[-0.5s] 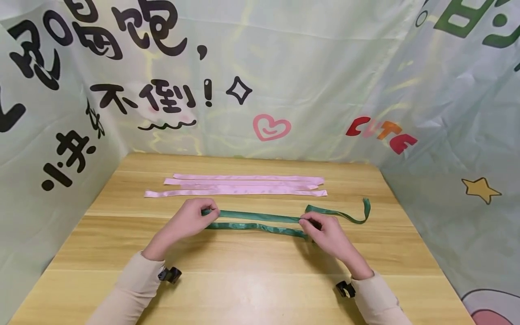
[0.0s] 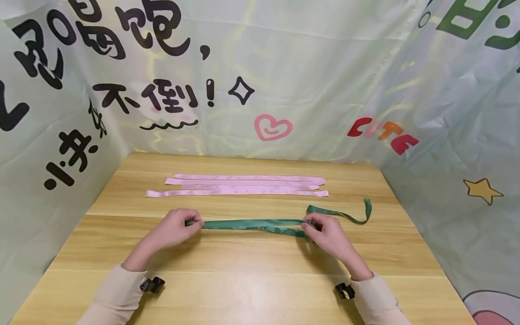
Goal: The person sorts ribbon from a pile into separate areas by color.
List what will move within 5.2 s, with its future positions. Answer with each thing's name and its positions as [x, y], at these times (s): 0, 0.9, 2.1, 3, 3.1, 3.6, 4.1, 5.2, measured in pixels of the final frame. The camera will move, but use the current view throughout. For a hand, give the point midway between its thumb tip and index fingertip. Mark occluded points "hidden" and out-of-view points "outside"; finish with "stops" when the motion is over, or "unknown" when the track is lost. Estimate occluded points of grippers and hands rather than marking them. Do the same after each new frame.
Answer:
green satin ribbon: [338, 213] [338, 213] [338, 213] [338, 213] [338, 213] [338, 213] [338, 213] [313, 212]
left hand: [203, 228] [193, 234] [194, 235] [192, 228] [192, 225] [219, 216] [261, 214] [309, 212]
right hand: [307, 227] [305, 237] [314, 239] [320, 233] [324, 230] [333, 220] [328, 221] [322, 222]

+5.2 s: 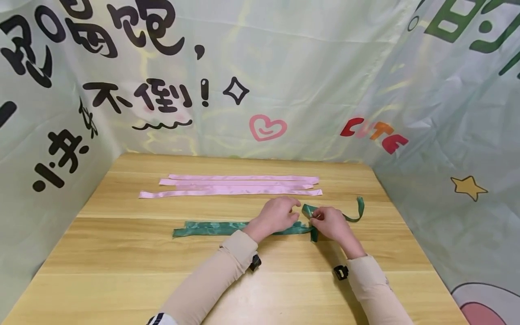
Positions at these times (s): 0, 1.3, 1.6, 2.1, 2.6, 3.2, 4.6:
green satin ribbon: [311, 210] [311, 205] [306, 198] [281, 187] [262, 189] [256, 193] [242, 214]
left hand: [304, 211] [309, 206] [301, 200] [275, 191] [244, 188] [219, 191] [180, 218]
right hand: [316, 221] [319, 216] [324, 214] [323, 212] [312, 212] [310, 211] [307, 223]

